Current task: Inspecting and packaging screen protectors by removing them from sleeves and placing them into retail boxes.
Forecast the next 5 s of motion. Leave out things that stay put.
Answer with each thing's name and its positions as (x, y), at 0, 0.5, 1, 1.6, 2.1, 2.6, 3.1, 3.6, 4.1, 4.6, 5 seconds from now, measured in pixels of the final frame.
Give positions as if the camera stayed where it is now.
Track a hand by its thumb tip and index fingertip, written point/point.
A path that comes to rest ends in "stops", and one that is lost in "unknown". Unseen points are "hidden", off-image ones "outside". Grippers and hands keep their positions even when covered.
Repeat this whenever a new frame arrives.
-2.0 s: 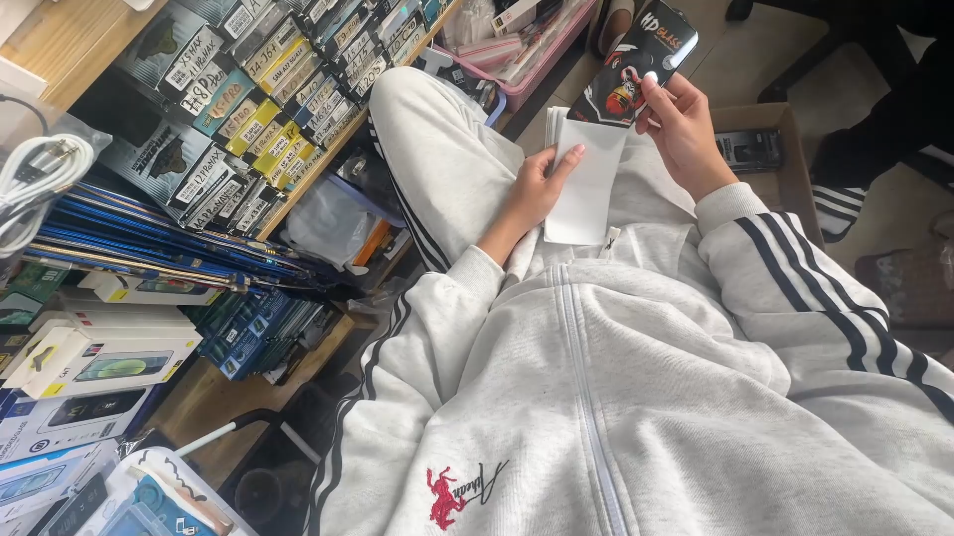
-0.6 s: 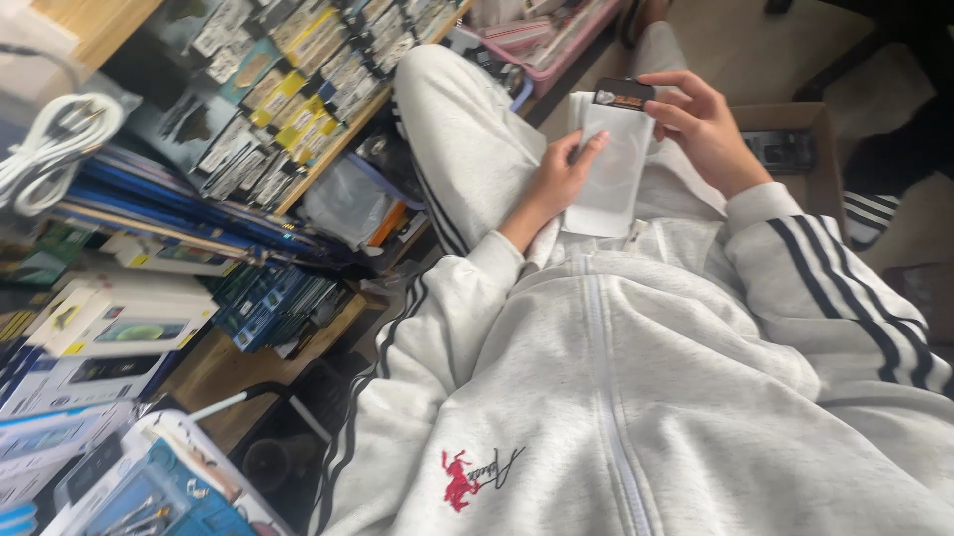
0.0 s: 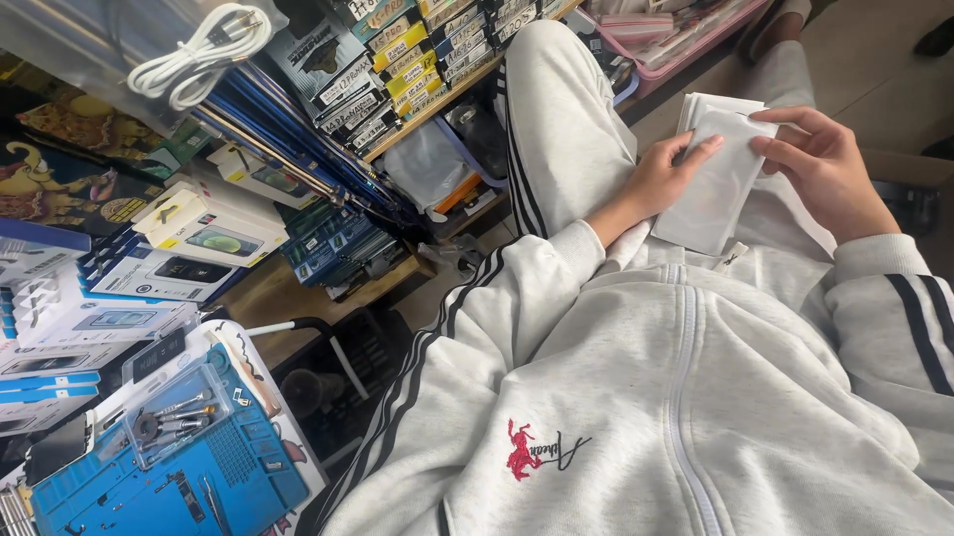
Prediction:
stack of white protector sleeves: (701, 167) (696, 159) (697, 154) (726, 144) (810, 184) (822, 185) (827, 175) (834, 188) (827, 212) stops
white translucent sleeve: (715, 180) (733, 163) (732, 157) hidden hidden hidden hidden hidden hidden hidden hidden
left hand: (718, 141)/(727, 148) (723, 140)/(717, 159) (717, 137)/(719, 131) (710, 125)/(698, 85) (817, 164)/(821, 141) (824, 174)/(814, 161) (824, 167)/(813, 162) (828, 179)/(813, 177) (822, 197)/(797, 203) stops
right hand: (756, 145)/(754, 123) (778, 123)/(781, 107) (778, 120)/(787, 106) outside outside outside (894, 259)/(918, 280) (827, 300)/(839, 309) (880, 276)/(884, 279) (908, 223)/(890, 232) outside/(945, 222)

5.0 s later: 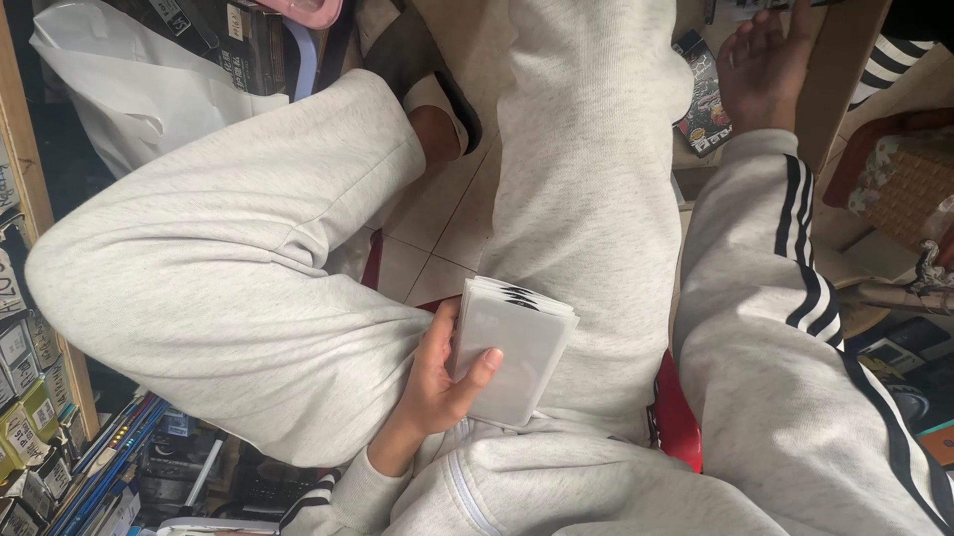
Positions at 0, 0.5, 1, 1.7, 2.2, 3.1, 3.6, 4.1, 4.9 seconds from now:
stack of white protector sleeves: (514, 351) (510, 348) (511, 347) (516, 389) (539, 495) (462, 437) (457, 464) (445, 448) (438, 432)
left hand: (496, 352)/(488, 321) (492, 350)/(486, 309) (492, 350)/(486, 316) (496, 394)/(491, 352) (513, 498)/(514, 438) (432, 460)/(412, 395) (438, 475)/(420, 404) (415, 477)/(384, 359) (385, 458)/(352, 313)
right hand: (798, 4)/(777, 7) (715, 27)/outside outside (760, 28)/(749, 16) (745, 159)/(728, 133) (470, 441)/(481, 420) (451, 512)/(446, 479) (416, 509)/(426, 468) (410, 511)/(410, 465)

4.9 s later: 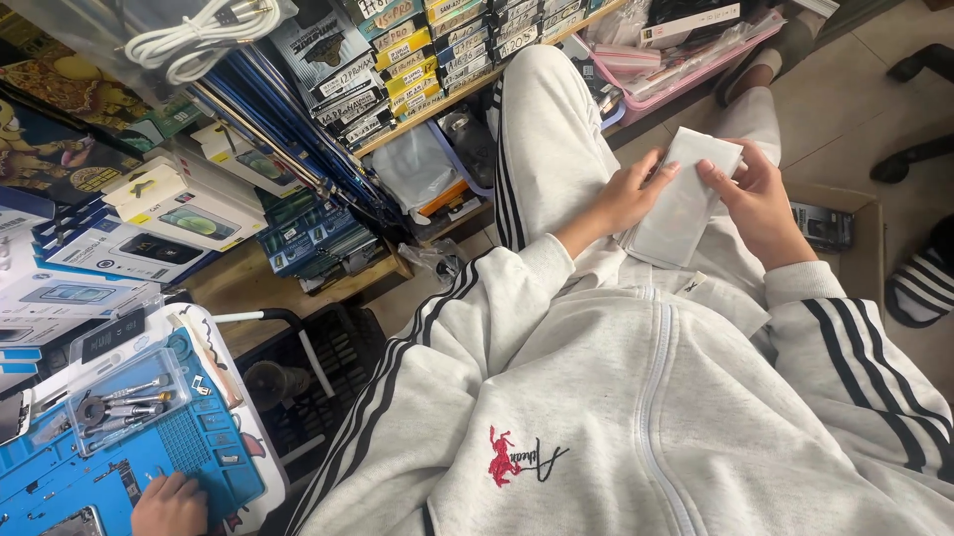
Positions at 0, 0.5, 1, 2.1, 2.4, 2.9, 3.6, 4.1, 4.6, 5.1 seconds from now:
stack of white protector sleeves: (683, 198) (674, 201) (674, 201) (674, 201) (672, 200) (691, 177) (671, 194) (666, 182) (664, 206) (659, 217)
white translucent sleeve: hidden hidden hidden hidden hidden hidden (706, 183) (739, 165) (728, 165) (705, 189)
left hand: (676, 166)/(658, 150) (360, 114)/(344, 90) (314, 95)/(297, 81) (325, 100)/(311, 94) (357, 116)/(347, 104) (689, 156)/(680, 151) (687, 172)/(686, 173) (667, 158)/(661, 140) (677, 164)/(693, 162) (701, 199)/(676, 211)
right hand: (702, 162)/(706, 153) (694, 165)/(702, 156) (694, 166)/(700, 166) (691, 164)/(701, 165) (689, 164)/(703, 170) (726, 149)/(733, 144) (730, 148)/(739, 136) (782, 135)/(790, 131) (768, 137)/(786, 136) (760, 138)/(759, 157)

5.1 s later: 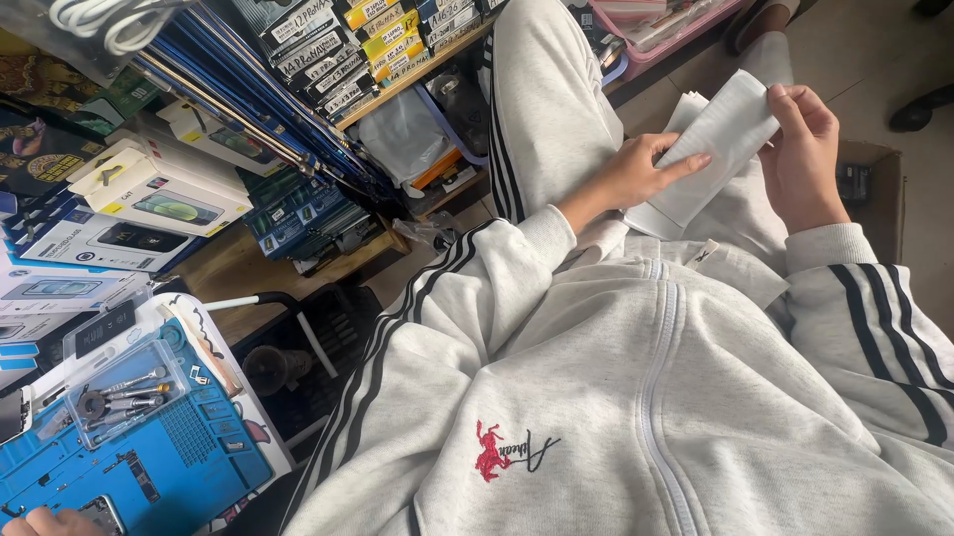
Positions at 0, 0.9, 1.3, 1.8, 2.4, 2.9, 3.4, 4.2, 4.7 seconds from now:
white translucent sleeve: (713, 149) (722, 152) (709, 138) (700, 169) (683, 150) (697, 168) (688, 158) stops
black printed HD glass screen protector: hidden (818, 79) (884, 81) (763, 103) (722, 74) (731, 109) (741, 82) (744, 92) (738, 81)
left hand: (708, 161)/(680, 174) (711, 162)/(652, 160) (703, 146)/(672, 168) (705, 150)/(693, 170) (683, 121)/(657, 151) (700, 144)/(702, 158) (692, 133)/(672, 156) (696, 138)/(690, 157) (691, 132)/(674, 156)
right hand: (775, 87)/(773, 110) (859, 67)/(847, 88) (948, 84)/(926, 77) (815, 75)/(810, 112) (722, 126)/(699, 95) (795, 86)/(797, 56) (744, 113)/(734, 70) (777, 90)/(809, 39) (713, 141)/(695, 108)

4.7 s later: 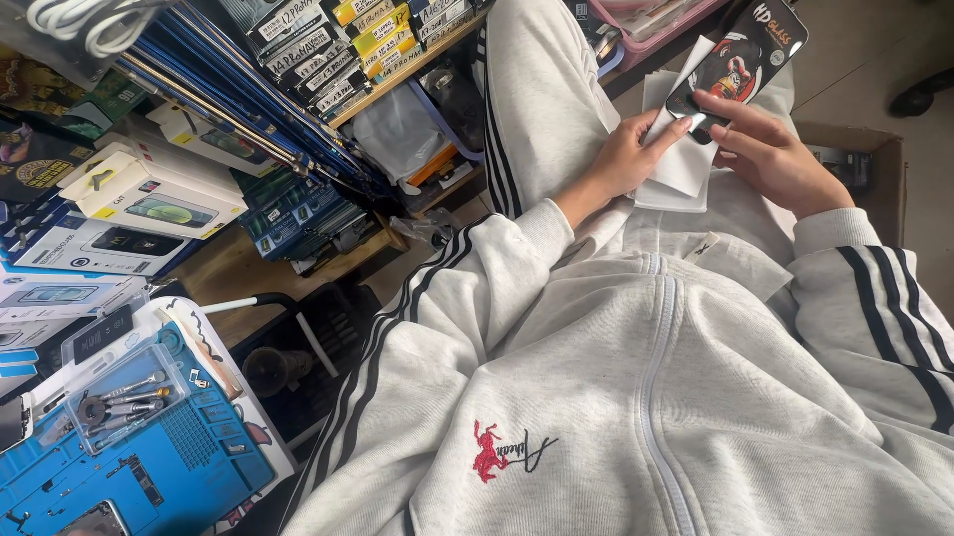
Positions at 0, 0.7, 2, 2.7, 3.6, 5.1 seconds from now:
white translucent sleeve: (684, 149) (687, 155) (680, 149) (687, 154) (688, 143) (690, 128)
black printed HD glass screen protector: (736, 67) (733, 93) (725, 74) (731, 91) (739, 73) (752, 76)
left hand: (689, 121)/(672, 146) (696, 133)/(667, 155) (685, 121)/(657, 146) (694, 129)/(661, 153) (688, 121)/(679, 143) (689, 118)/(696, 123)
right hand: (711, 130)/(693, 97) (742, 91)/(773, 28) (761, 61)/(781, 17) (723, 113)/(761, 61) (772, 69)/(826, 11) (788, 69)/(768, 66)

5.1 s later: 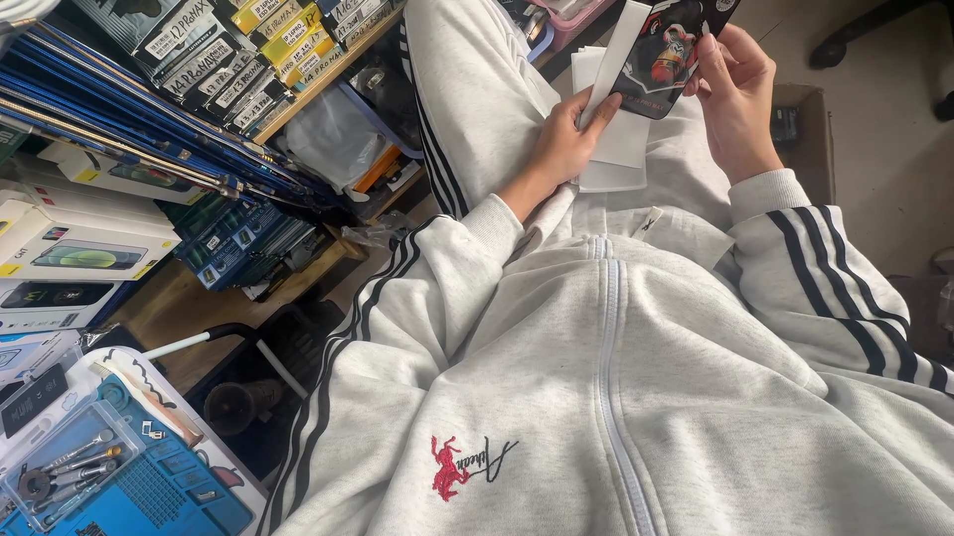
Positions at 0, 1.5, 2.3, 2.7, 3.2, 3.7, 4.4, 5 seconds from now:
white translucent sleeve: (620, 107) (639, 86) (643, 90) (636, 98) (622, 137) (623, 139) (625, 138) (631, 137)
black printed HD glass screen protector: (671, 49) (715, 41) (768, 48) (727, 18) (697, 28) (694, 27) (672, 40) (687, 51)
left hand: (618, 98)/(626, 101) (618, 89)/(618, 122) (618, 93)/(626, 116) (623, 106)/(633, 95) (627, 104)/(599, 134) (632, 109)/(598, 141) (629, 106)/(594, 136) (635, 112)/(604, 139)
right hand: (703, 39)/(685, 38) (735, 26)/(725, 32) (788, 26)/(730, 34) (749, 24)/(749, 61) (720, 35)/(716, 35) (726, 28)/(726, 25) (699, 43)/(695, 52) (714, 52)/outside

